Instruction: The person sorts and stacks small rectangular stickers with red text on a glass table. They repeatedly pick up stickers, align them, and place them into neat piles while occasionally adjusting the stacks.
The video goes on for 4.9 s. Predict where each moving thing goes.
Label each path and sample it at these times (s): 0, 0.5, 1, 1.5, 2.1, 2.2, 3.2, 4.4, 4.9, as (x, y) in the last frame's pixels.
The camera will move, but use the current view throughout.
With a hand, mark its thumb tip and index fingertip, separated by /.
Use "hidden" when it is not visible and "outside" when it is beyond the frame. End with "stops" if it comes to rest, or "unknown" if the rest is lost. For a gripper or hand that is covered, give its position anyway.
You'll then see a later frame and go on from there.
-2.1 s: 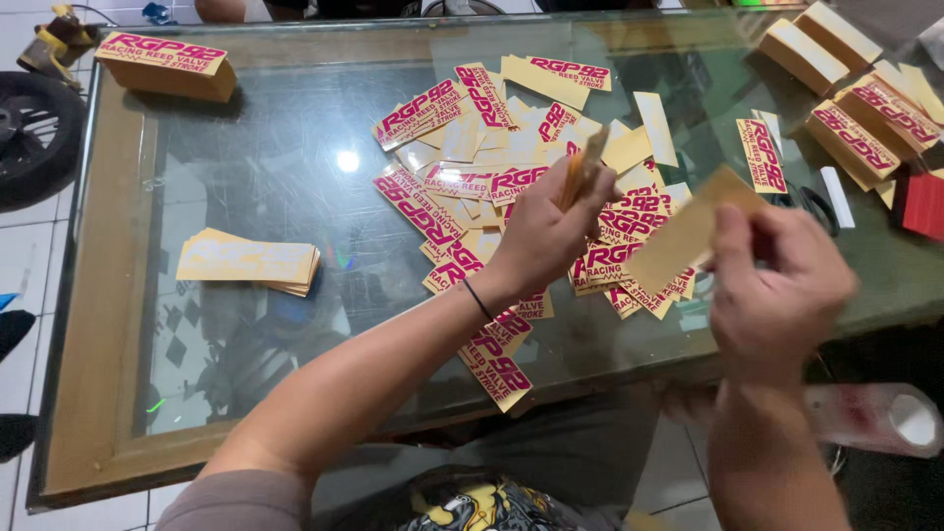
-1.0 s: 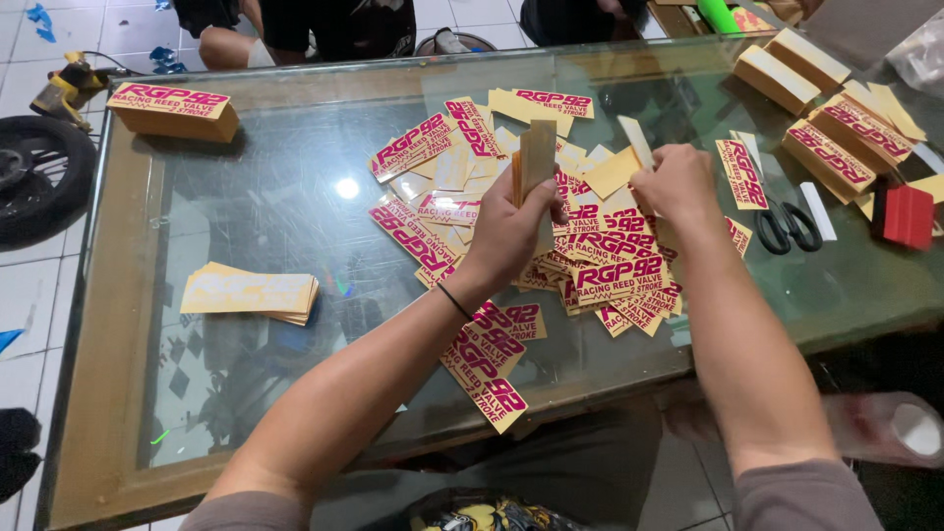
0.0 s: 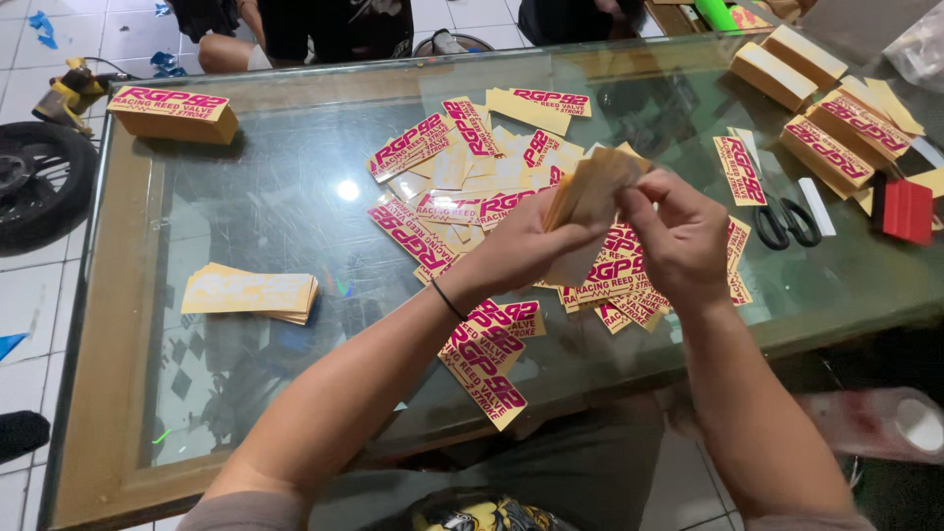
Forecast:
stack of white-printed yellow stickers: (587, 207) (502, 146) (507, 143) (553, 188) (542, 203) (546, 207) (535, 241) (436, 203) (436, 204)
single white-printed yellow sticker: (604, 169) (605, 169) (666, 134) (604, 208) hidden hidden hidden hidden hidden
left hand: (597, 231)/(605, 226) (525, 159)/(538, 163) (534, 148)/(539, 160) (571, 177)/(572, 222) (576, 206)/(576, 215) (577, 216)/(591, 203) (565, 211)/(581, 207) (452, 224)/(449, 222) (442, 225)/(442, 222)
right hand: (619, 190)/(619, 203) (597, 193)/(618, 153) (737, 101)/(720, 108) (639, 169)/(621, 159) (537, 275)/(589, 130) (513, 328)/(530, 184) (538, 290)/(536, 185) (464, 209)/(463, 204) (463, 215)/(467, 212)

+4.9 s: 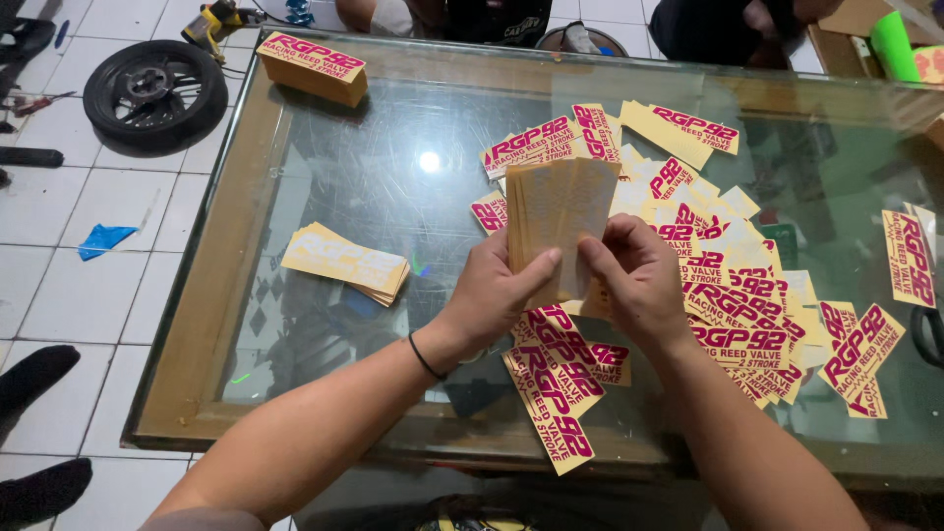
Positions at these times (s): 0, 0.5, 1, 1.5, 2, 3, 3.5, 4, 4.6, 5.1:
stack of white-printed yellow stickers: (558, 224) (557, 230) (562, 230) (561, 227) (545, 217) (534, 217) (538, 231) (543, 228) (537, 232) (548, 237)
second stack of white-printed yellow stickers: hidden hidden hidden hidden (645, 203) (641, 215) (601, 230) (632, 226) (672, 211) (608, 232)
left hand: (560, 249)/(556, 243) (560, 250)/(555, 251) (562, 252)/(559, 255) (563, 246)/(560, 241) (550, 237)/(550, 229) (539, 230)/(541, 222) (560, 247)/(554, 237) (545, 232)/(554, 229) (541, 235)/(566, 220) (539, 231)/(554, 230)
right hand: (585, 244)/(587, 240) (599, 240)/(602, 240) (598, 236)/(593, 255) (647, 220)/(607, 236) (653, 218)/(643, 218) (650, 225)/(646, 228) (588, 238)/(593, 238) (637, 232)/(628, 223) (680, 222)/(681, 201) (616, 237)/(608, 219)

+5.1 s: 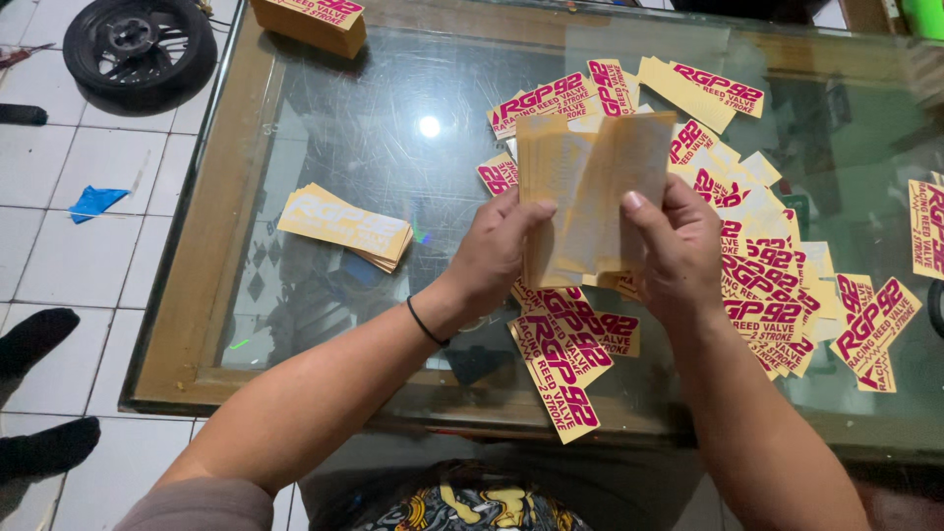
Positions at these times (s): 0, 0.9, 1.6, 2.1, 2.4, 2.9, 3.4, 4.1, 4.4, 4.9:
stack of white-printed yellow stickers: (558, 199) (542, 199) (524, 186) (549, 204) (528, 184) (535, 196) (536, 171) (534, 242) (515, 181) (481, 179)
second stack of white-printed yellow stickers: (622, 195) (610, 203) (673, 179) (620, 202) (654, 188) (656, 192) (614, 209) (601, 245) (626, 208) (590, 244)
left hand: (548, 192)/(565, 192) (566, 198)/(564, 195) (559, 191)/(548, 186) (563, 210)/(560, 197) (545, 207)/(549, 185) (564, 207)/(578, 208) (573, 199)/(577, 186) (535, 263)/(550, 233) (495, 120)/(520, 99) (525, 170)/(576, 117)
right hand: (632, 199)/(623, 181) (605, 205)/(599, 188) (680, 187)/(676, 169) (621, 199)/(619, 188) (655, 188)/(650, 175) (645, 198)/(646, 179) (611, 211)/(608, 189) (613, 242)/(586, 247) (626, 209)/(612, 193) (588, 247)/(574, 224)

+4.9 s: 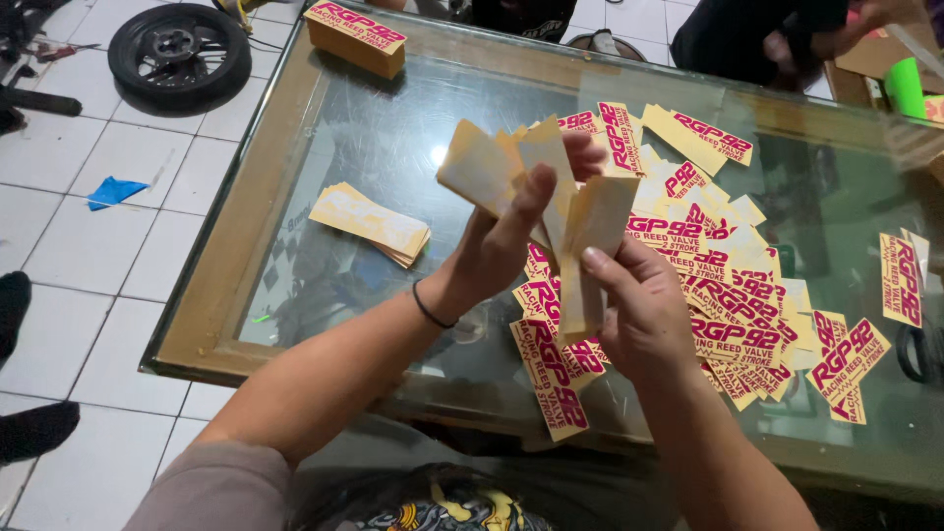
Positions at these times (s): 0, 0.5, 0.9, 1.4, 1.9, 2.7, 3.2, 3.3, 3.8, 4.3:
stack of white-printed yellow stickers: (509, 180) (487, 459) (472, 506) (451, 362) (538, 196) (512, 175) (540, 247) (542, 268) (572, 224) (560, 206)
second stack of white-printed yellow stickers: (594, 254) (615, 323) (531, 437) (608, 296) (591, 200) (592, 170) (639, 228) (612, 244) (679, 196) (684, 210)
left hand: (549, 173)/(593, 138) (544, 464)/(508, 492) (511, 517)/(526, 511) (500, 340)/(500, 356) (586, 194)/(575, 204) (562, 188)/(555, 190) (547, 168)/(586, 242) (565, 191)/(584, 264) (574, 222)/(596, 245) (566, 207)/(585, 206)
right hand: (593, 256)/(581, 236) (616, 325)/(590, 284) (531, 441)/(516, 447) (609, 295)/(594, 286) (606, 204)/(592, 197) (681, 190)/(691, 161) (624, 224)/(595, 212) (607, 230)/(585, 234) (671, 189)/(643, 180) (665, 204)/(651, 165)

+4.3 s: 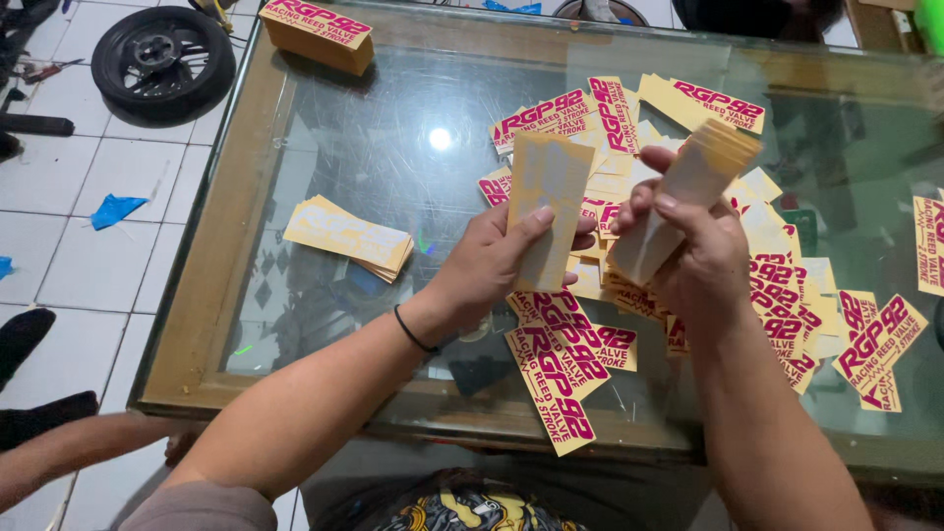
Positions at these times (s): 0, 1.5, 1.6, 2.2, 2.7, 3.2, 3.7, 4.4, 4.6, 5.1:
stack of white-printed yellow stickers: (544, 209) (524, 200) (526, 202) (527, 202) (527, 217) (537, 209) (524, 208) (533, 207) (525, 211) (519, 204)
second stack of white-printed yellow stickers: (683, 202) (635, 215) (631, 215) (672, 209) (643, 208) (664, 208) (675, 204) (647, 215) (628, 216) (656, 207)
left hand: (549, 212)/(572, 204) (563, 212)/(556, 210) (552, 211)/(557, 208) (543, 210)/(548, 197) (541, 214)/(558, 215) (548, 212)/(548, 206) (539, 212)/(552, 197) (558, 213)/(546, 200) (548, 210)/(543, 206) (535, 212)/(546, 192)
right hand: (660, 198)/(643, 153) (595, 204)/(593, 192) (587, 206)/(592, 191) (637, 200)/(645, 174) (614, 198)/(619, 191) (630, 202)/(632, 185) (654, 197)/(649, 179) (611, 216)/(616, 196) (606, 216)/(608, 197) (639, 200)/(647, 187)

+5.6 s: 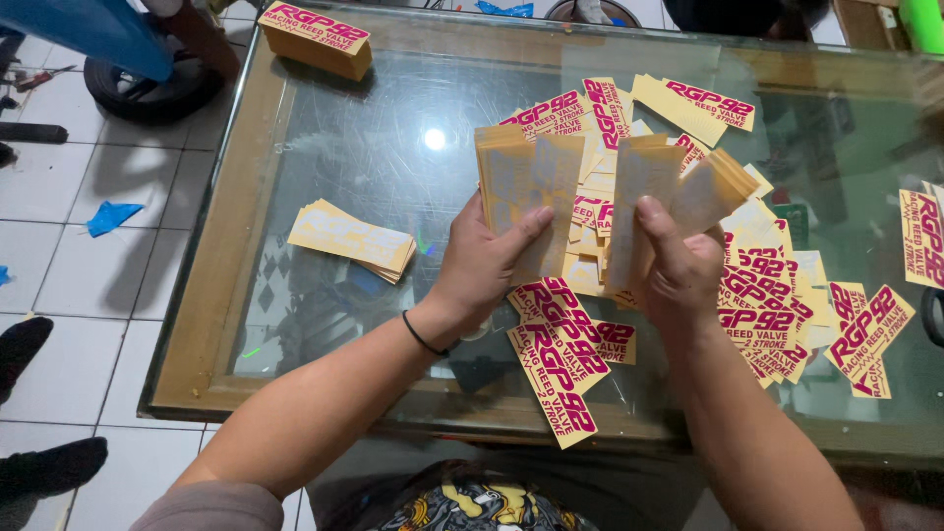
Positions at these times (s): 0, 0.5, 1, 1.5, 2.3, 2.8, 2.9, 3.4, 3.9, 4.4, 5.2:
stack of white-printed yellow stickers: (528, 204) (525, 208) (530, 202) (535, 204) (529, 202) (530, 214) (529, 207) (534, 204) (535, 215) (537, 218) (545, 216)
second stack of white-printed yellow stickers: (671, 207) (675, 198) (641, 212) (685, 197) (692, 197) (621, 216) (657, 201) (669, 206) (646, 210) (616, 225) (649, 221)
left hand: (552, 205)/(540, 199) (546, 220)/(549, 195) (561, 218)/(545, 194) (548, 222)/(548, 191) (544, 214)/(548, 187) (545, 218)/(545, 199) (545, 222)/(550, 200) (551, 212)/(548, 195) (550, 236)/(558, 217) (566, 233)/(560, 219) (561, 220)/(559, 220)
right hand: (641, 195)/(649, 178) (659, 185)/(669, 163) (610, 212)/(608, 198) (671, 180)/(673, 165) (675, 190)/(681, 168) (605, 209)/(611, 188) (637, 186)/(641, 168) (642, 211)/(653, 190) (634, 202)/(636, 188) (588, 218)/(599, 195) (626, 207)/(627, 198)

